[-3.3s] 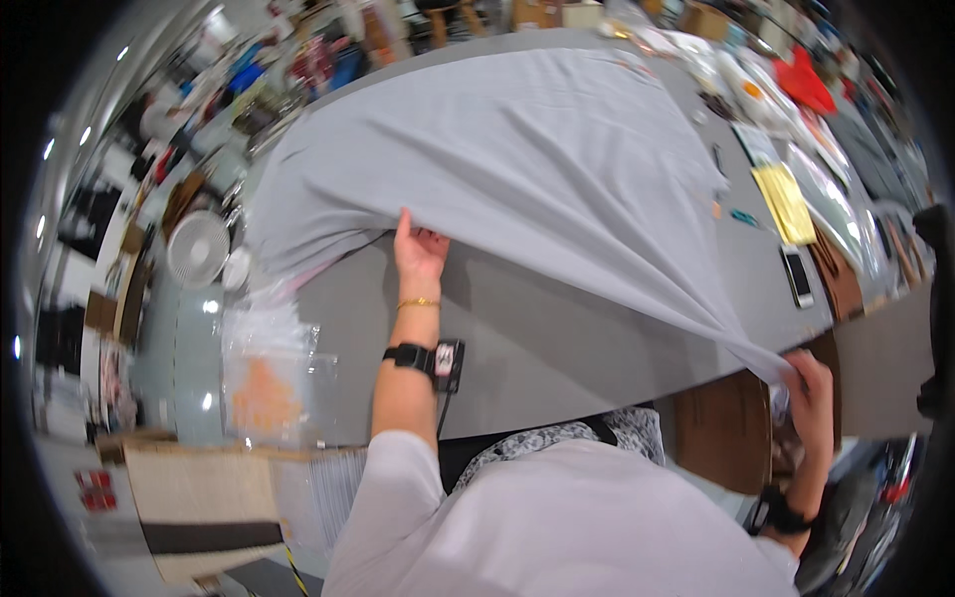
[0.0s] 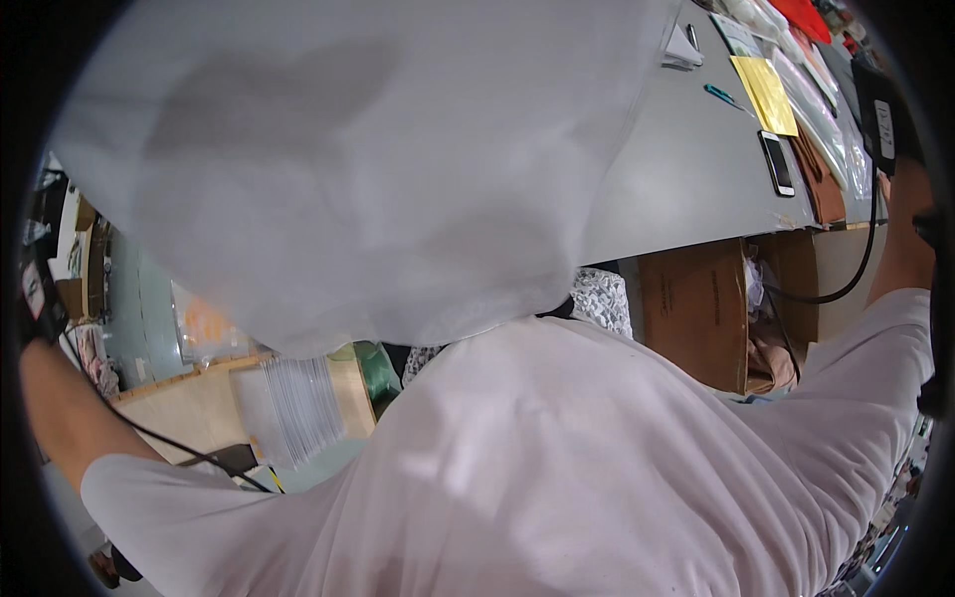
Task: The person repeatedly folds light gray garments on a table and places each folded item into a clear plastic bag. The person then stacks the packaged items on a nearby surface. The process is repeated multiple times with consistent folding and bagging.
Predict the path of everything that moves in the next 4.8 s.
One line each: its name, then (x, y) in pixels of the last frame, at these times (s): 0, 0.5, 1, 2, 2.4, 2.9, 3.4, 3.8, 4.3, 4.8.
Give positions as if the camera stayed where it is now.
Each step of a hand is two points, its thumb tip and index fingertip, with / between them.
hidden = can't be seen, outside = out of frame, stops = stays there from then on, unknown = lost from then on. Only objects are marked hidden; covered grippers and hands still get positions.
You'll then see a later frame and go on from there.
light gray garment: hidden (383, 86) outside (429, 145) (431, 120) (429, 145) (429, 141) (410, 160) (393, 178) (384, 176)

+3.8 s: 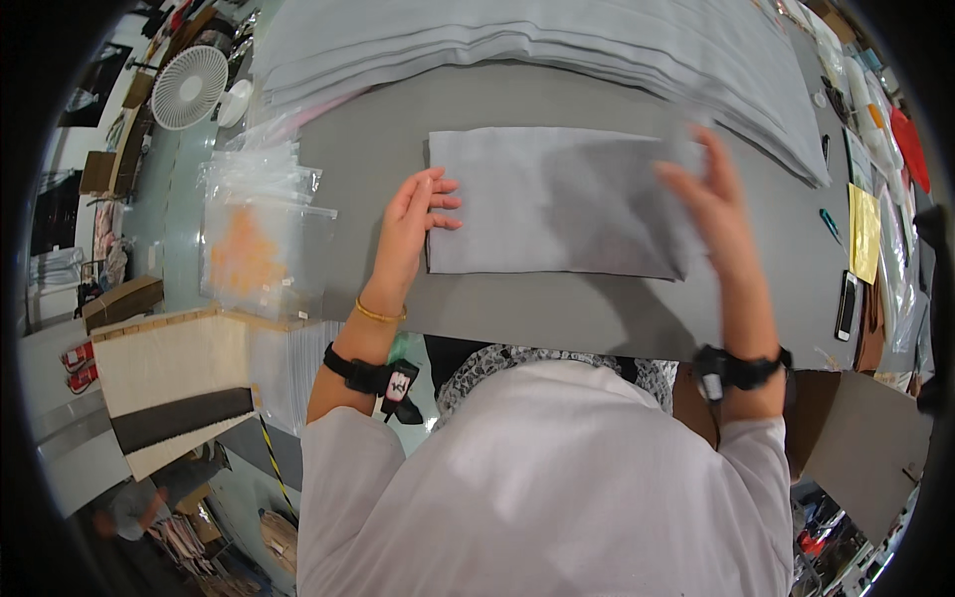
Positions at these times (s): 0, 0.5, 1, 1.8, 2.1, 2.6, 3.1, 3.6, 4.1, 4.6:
light gray garment: (560, 201) (521, 200) (517, 199) (510, 197) (520, 198) (560, 209) (575, 182) stops
clear plastic bag with gold logo: (261, 257) (261, 257) (261, 257) (261, 257) (261, 257) (261, 257) (263, 242) (347, 245) (507, 325) (343, 148)
left hand: (427, 179)/(443, 170) (440, 181)/(437, 165) (454, 261)/(438, 262) (437, 259)/(427, 252) (487, 250)/(493, 205) (471, 265)/(461, 229) (270, 197)/(264, 209) (404, 240)/(406, 231) (413, 288)/(414, 266) (338, 115)/(339, 88)
right hand: (669, 175)/(677, 133) (577, 212)/(582, 173) (453, 226)/(437, 227) (437, 211)/(425, 198) (568, 209)/(563, 172) (556, 209)/(533, 165) (509, 246)/(488, 198) (417, 246)/(412, 224) (613, 296)/(619, 282) (621, 199)/(618, 157)

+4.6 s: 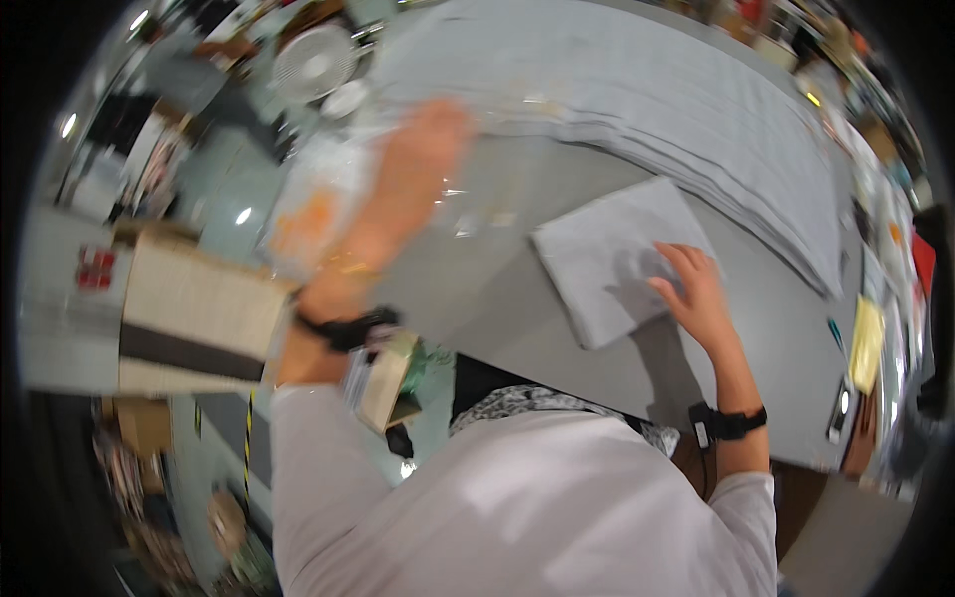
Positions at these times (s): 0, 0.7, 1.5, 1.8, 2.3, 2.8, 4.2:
clear plastic bag with gold logo: (485, 172) (399, 273) (285, 482) (292, 472) (310, 458) (334, 457) (507, 492)
left hand: (464, 145)/(472, 124) (436, 322)/(402, 308) (320, 504)/(319, 507) (328, 495)/(325, 502) (338, 482)/(336, 492) (354, 477)/(359, 491) (483, 490)/(492, 500)
right hand: (660, 282)/(665, 246) (608, 197)/(610, 172) (486, 237)/(476, 216) (484, 246)/(485, 216) (499, 246)/(499, 221) (500, 245)/(501, 224) (441, 286)/(415, 250)

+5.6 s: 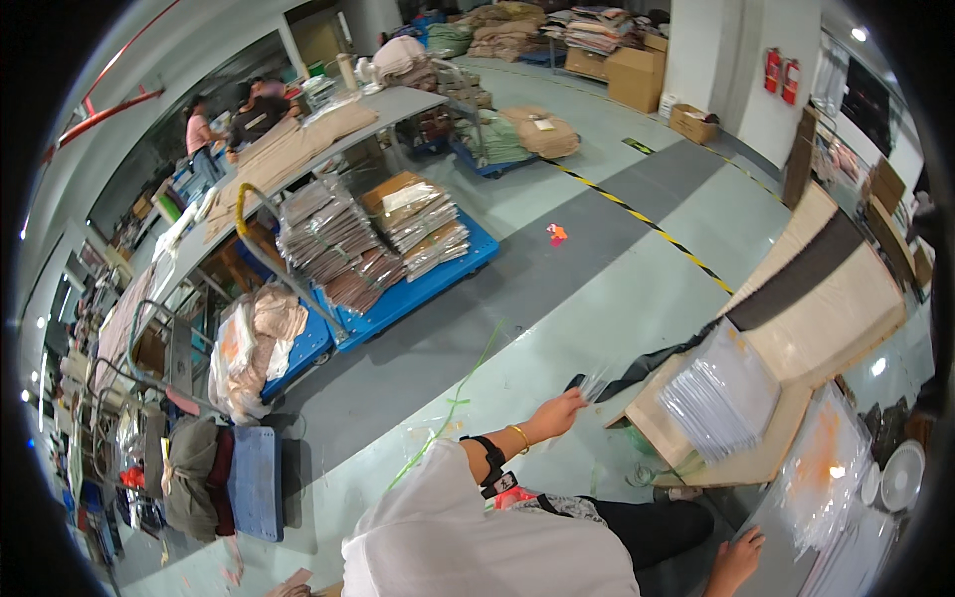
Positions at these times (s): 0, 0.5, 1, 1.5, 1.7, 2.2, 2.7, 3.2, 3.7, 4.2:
clear plastic bag with gold logo: (594, 387) (865, 437) outside outside outside outside outside outside stops
left hand: (572, 413)/(584, 407) (786, 471)/(812, 489) outside outside outside outside outside outside outside outside
right hand: (730, 545)/(753, 532) outside outside outside outside (710, 592)/outside outside outside outside outside/(736, 590)

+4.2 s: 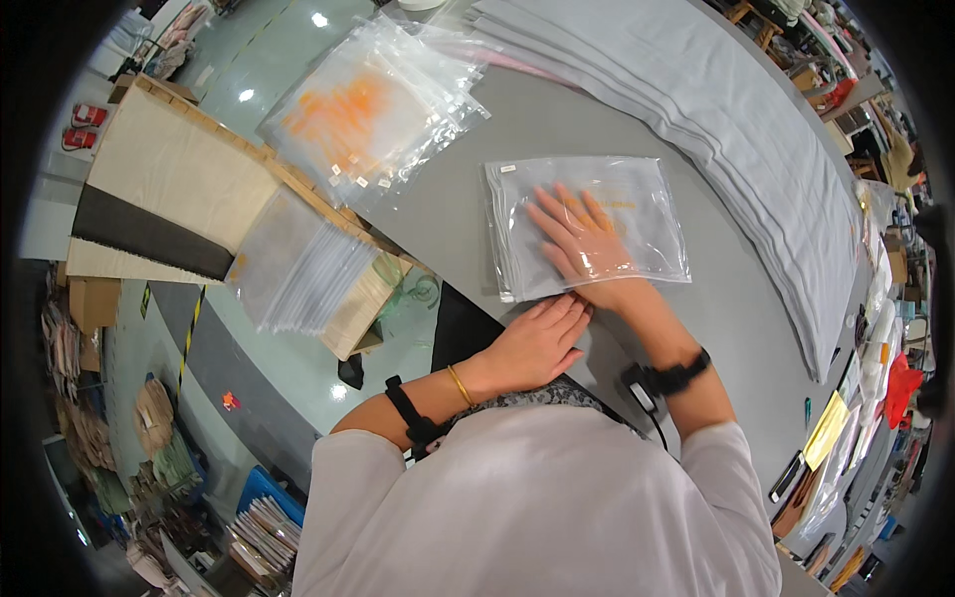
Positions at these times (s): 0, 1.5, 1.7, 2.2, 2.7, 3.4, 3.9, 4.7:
light gray garment: (582, 227) (584, 238) (590, 233) (596, 233) (580, 234) (587, 235) (595, 239) (602, 229)
clear plastic bag with gold logo: (588, 227) (596, 241) (599, 237) (605, 238) (588, 238) (599, 242) (606, 248) (593, 242)
left hand: (578, 358)/(584, 312) (585, 287)/(615, 238) (599, 281)/(620, 232) (605, 296)/(622, 248) (601, 303)/(626, 265) (543, 351)/(556, 339) (534, 344)/(532, 338) (647, 233)/(665, 218)
right hand: (546, 253)/(533, 211) (609, 306)/(614, 280) (604, 319)/(612, 320) (625, 317)/(630, 322) (607, 316)/(605, 316) (593, 340)/(597, 321) (622, 317)/(621, 311) (639, 269)/(646, 278)

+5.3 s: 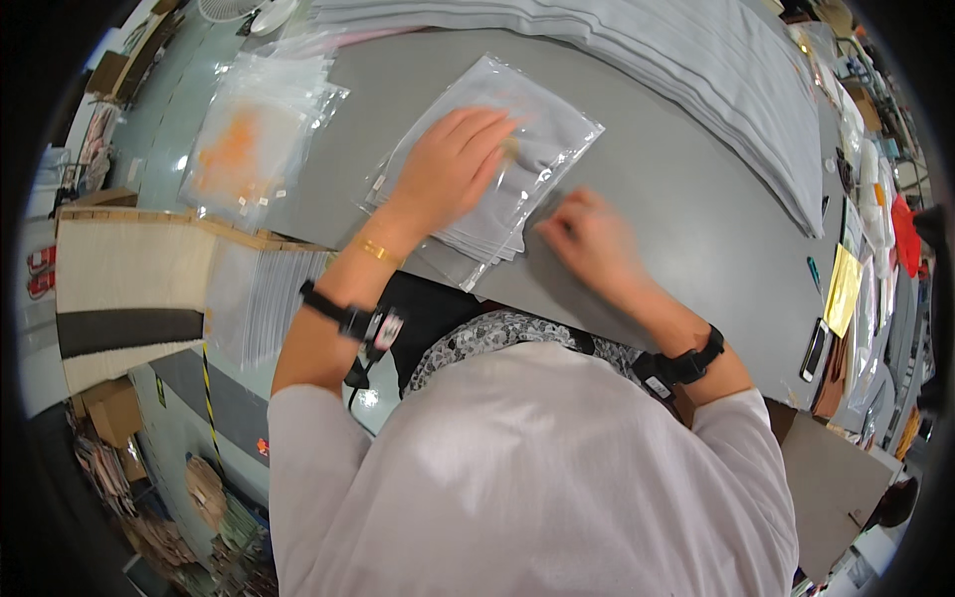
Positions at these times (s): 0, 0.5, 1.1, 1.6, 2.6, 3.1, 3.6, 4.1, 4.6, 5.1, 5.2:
light gray garment: (495, 167) (470, 158) (613, 213) (611, 209) (662, 231) (662, 235) (574, 205) (528, 145) (516, 130) stops
clear plastic bag with gold logo: (485, 169) (470, 151) (438, 115) (438, 115) (551, 122) (530, 139) (531, 119) (518, 131) (516, 127) (516, 131) (517, 135)
left hand: (499, 161)/(513, 128) (434, 139)/(432, 105) (487, 189)/(488, 145) (534, 255)/(533, 229) (596, 203)/(580, 166) (531, 215)/(533, 195) (514, 192)/(540, 158) (551, 308)/(568, 263) (557, 275)/(547, 209) (553, 278)/(548, 221) (547, 291)/(548, 249)
right hand: (546, 226)/(559, 229) (515, 176)/(492, 162) (613, 246)/(615, 216) (552, 134)/(562, 124) (665, 215)/(680, 169) (635, 215)/(642, 192) (517, 199)/(523, 157) (546, 207)/(520, 176) (516, 178)/(493, 151) (462, 186)/(438, 152) (463, 191)/(439, 153)

